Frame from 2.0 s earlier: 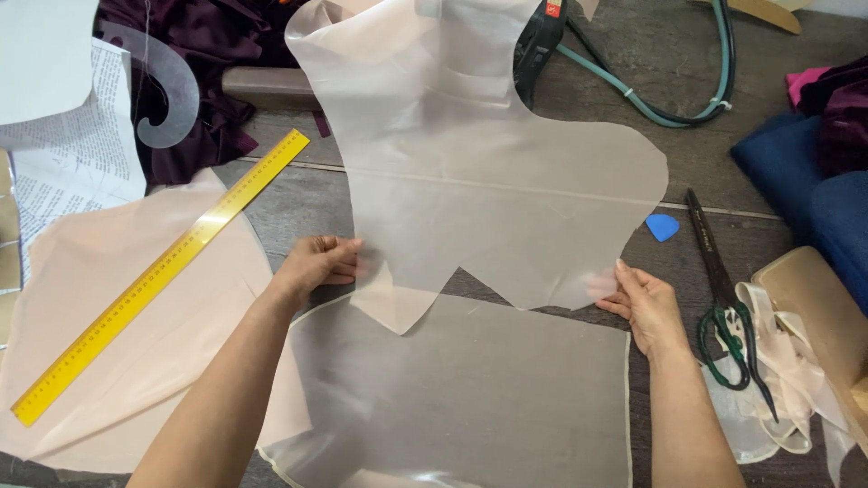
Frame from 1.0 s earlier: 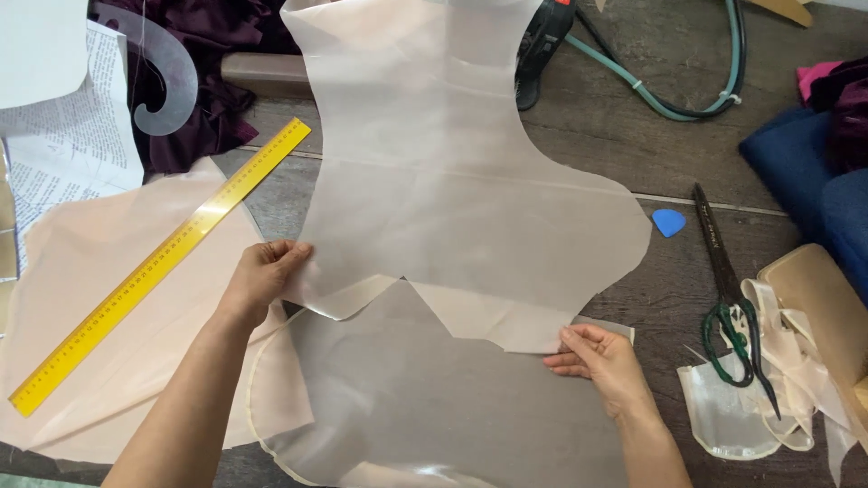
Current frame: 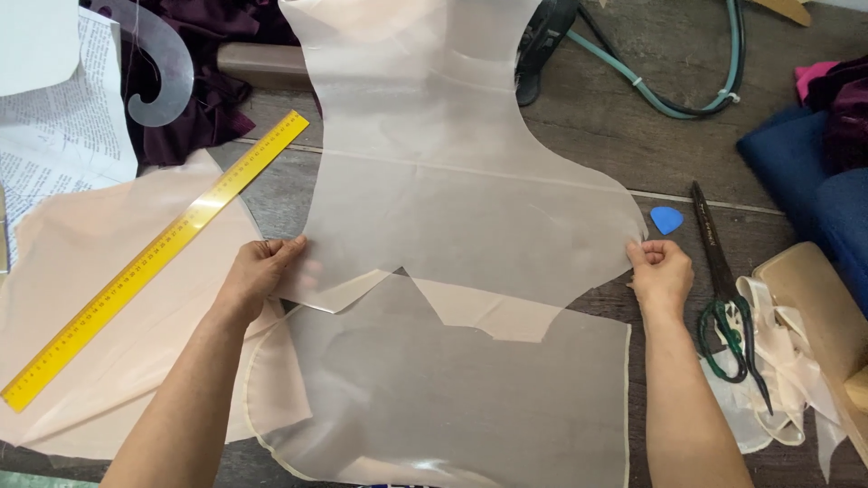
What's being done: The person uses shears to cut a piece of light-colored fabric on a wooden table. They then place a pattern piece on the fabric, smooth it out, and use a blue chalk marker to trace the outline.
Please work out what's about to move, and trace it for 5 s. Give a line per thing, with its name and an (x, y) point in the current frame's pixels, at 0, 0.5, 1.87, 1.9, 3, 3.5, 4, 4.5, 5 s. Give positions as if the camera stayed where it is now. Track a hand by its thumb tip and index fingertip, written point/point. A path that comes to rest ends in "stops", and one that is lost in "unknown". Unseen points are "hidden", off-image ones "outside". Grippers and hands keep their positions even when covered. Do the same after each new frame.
large curved sheer peach fabric pattern piece: (438, 179) (440, 178) (442, 179) (442, 179) (444, 181) (451, 190) (463, 208) (456, 201) (456, 202)
right hand: (631, 248)/(641, 251) (635, 252)/(642, 255) (636, 253)/(645, 257) (636, 253)/(645, 256) (648, 266)/(659, 274) (676, 311)/(685, 310) (666, 337)/(682, 344) (645, 320)/(651, 326) (646, 323)/(650, 325)

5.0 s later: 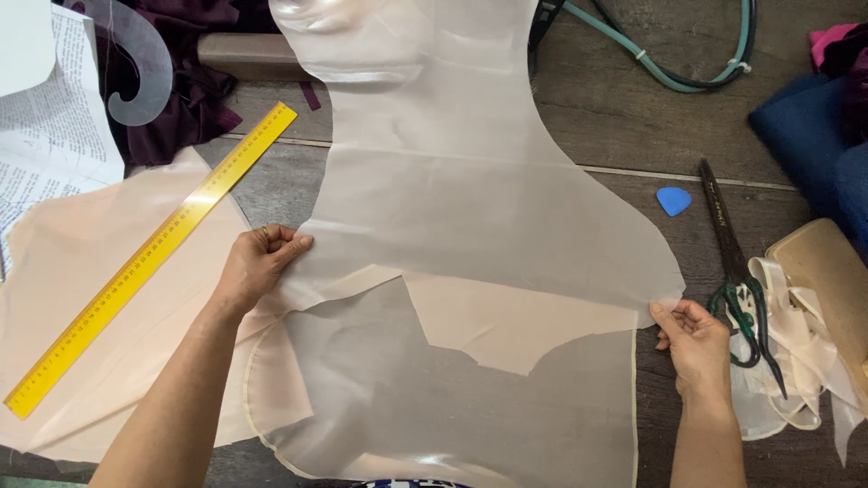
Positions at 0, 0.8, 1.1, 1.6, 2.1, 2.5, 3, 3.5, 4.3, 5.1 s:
large curved sheer peach fabric pattern piece: (452, 190) (456, 191) (465, 192) (465, 195) (461, 195) (458, 194) (444, 196) (427, 207) (413, 211) (418, 217)
left hand: (310, 239)/(305, 249) (316, 237)/(306, 251) (328, 241)/(320, 251) (331, 243)/(324, 252) (324, 235)/(319, 244) (318, 234)/(313, 240) (285, 263)/(276, 274) (288, 273)/(280, 281) (281, 307)/(269, 326) (287, 286)/(267, 306)
right hand: (653, 306)/(658, 309) (657, 311)/(664, 316) (667, 320)/(673, 320) (668, 326)/(676, 328) (667, 323)/(675, 324) (665, 321)/(673, 320) (663, 358)/(672, 377) (639, 371)/(644, 378) (650, 406)/(660, 420) (650, 384)/(656, 388)

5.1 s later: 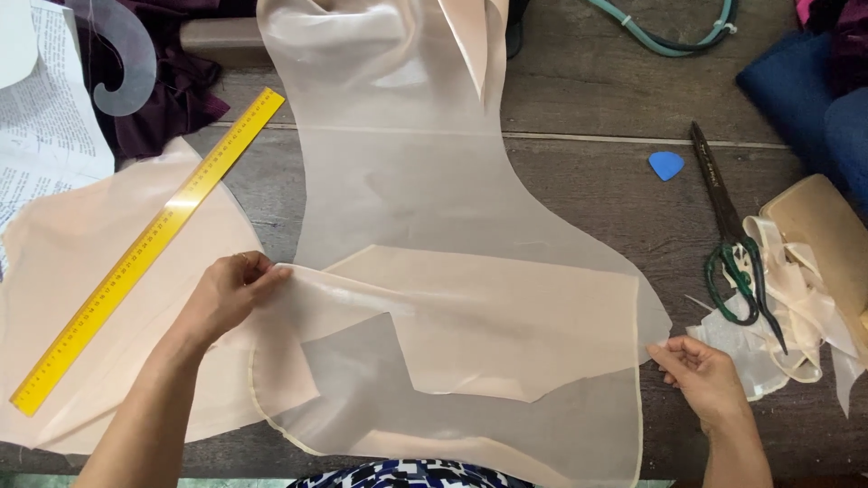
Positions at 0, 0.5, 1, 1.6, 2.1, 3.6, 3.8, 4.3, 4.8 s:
black shears with green handles: (730, 232) (730, 232) (730, 232) (730, 232) (737, 227) (760, 210) (804, 217) (812, 254) (788, 333)
left hand: (286, 270)/(267, 291) (288, 293)/(275, 304) (288, 298)/(276, 304) (314, 333)/(304, 320) (478, 390)/(475, 377) (432, 373)/(397, 355) (420, 376)/(391, 355) (448, 381)/(419, 358) (653, 396)/(642, 357)
right hand: (652, 349)/(658, 353) (654, 348)/(659, 354) (654, 346)/(660, 353) (654, 352)/(655, 356) (739, 248)/(751, 229) (749, 245)/(775, 219) (776, 240)/(800, 215) (774, 265)/(776, 235) (784, 351)/(802, 357)

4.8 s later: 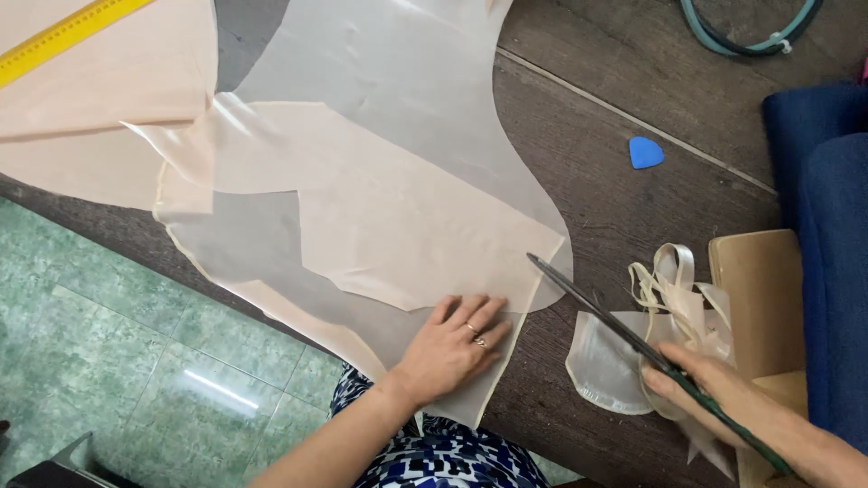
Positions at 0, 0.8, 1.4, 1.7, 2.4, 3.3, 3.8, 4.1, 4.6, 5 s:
large curved sheer peach fabric pattern piece: (391, 108) (391, 108) (391, 108) (391, 108) (392, 109) (377, 112) stops
black shears with green handles: (656, 359) (642, 394) (637, 359) (639, 356) (636, 365) (600, 389) (626, 353) (658, 293) (651, 283) (652, 272)
left hand: (503, 358)/(512, 321) (503, 337)/(514, 306) (497, 338)/(517, 317) (455, 321)/(462, 298) (448, 322)/(456, 292) (334, 294)/(348, 280) (337, 296)/(342, 282) (340, 299)/(344, 285) (367, 318)/(372, 305) (375, 323)/(380, 308)
right hand: (646, 376)/(661, 390) (677, 425)/(653, 385) (695, 394)/(642, 359) (711, 378)/(649, 354) (636, 391)/(640, 390) (608, 428)/(594, 394) (623, 379)/(621, 368) (638, 319)/(658, 310) (627, 312)/(658, 290) (645, 303)/(669, 264)

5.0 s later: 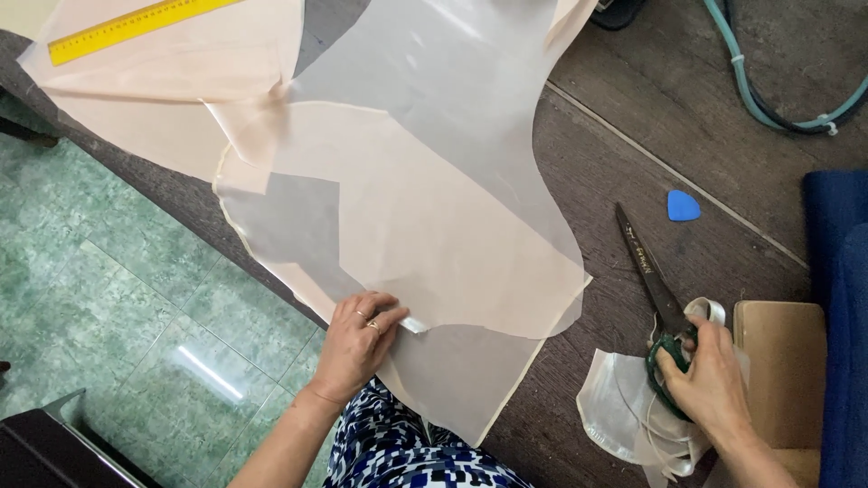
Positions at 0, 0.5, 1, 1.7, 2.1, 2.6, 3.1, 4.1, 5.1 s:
large curved sheer peach fabric pattern piece: (429, 129) (426, 124) (429, 113) (430, 102) (422, 102) (422, 97) (426, 90) (465, 108) (516, 137)
black shears with green handles: (673, 323) (668, 319) (661, 309) (649, 285) stops
left hand: (397, 322)/(405, 308) (398, 324)/(410, 312) (290, 185)/(295, 166) (267, 104)/(262, 101) (264, 108)/(263, 108) (274, 90)/(269, 98) (301, 72)/(296, 67) (356, 91)/(379, 92) (410, 109)/(434, 104)
right hand: (661, 352)/(690, 318) (656, 348)/(684, 314) (640, 329)/(659, 307) (566, 230)/(584, 221) (561, 233)/(568, 232) (587, 226)/(588, 234) (555, 265)/(571, 261) (606, 310)/(606, 321) (664, 373)/(676, 380)

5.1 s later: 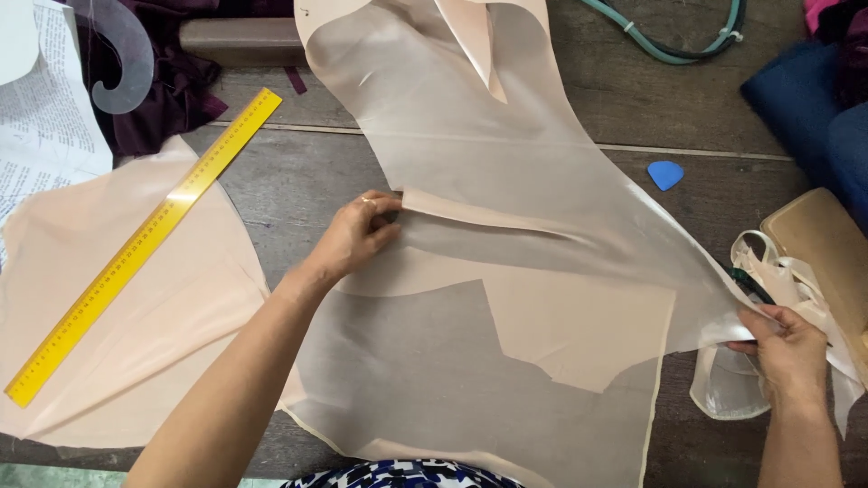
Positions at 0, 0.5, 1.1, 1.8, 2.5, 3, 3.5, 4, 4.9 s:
large curved sheer peach fabric pattern piece: (495, 197) (500, 194) (478, 189) (467, 193) (467, 190) (468, 186) stops
sheer peach fabric panel with hemmed edges: (464, 363) (464, 362) (444, 365) stops
left hand: (390, 230)/(406, 211) (366, 270)/(343, 249) (310, 298)/(283, 310) (308, 252)/(298, 240) (325, 246)/(318, 251) (319, 255)/(307, 267) (316, 282)/(307, 292) (321, 284)/(314, 293) (330, 284)/(320, 292)
right hand: (739, 309)/(751, 308) (741, 307)/(752, 313) (689, 298)/(696, 293) (663, 271)/(678, 284) (665, 263)/(672, 278) (670, 262)/(675, 271) (662, 270)/(669, 278) (675, 265)/(682, 280) (677, 262)/(684, 277)

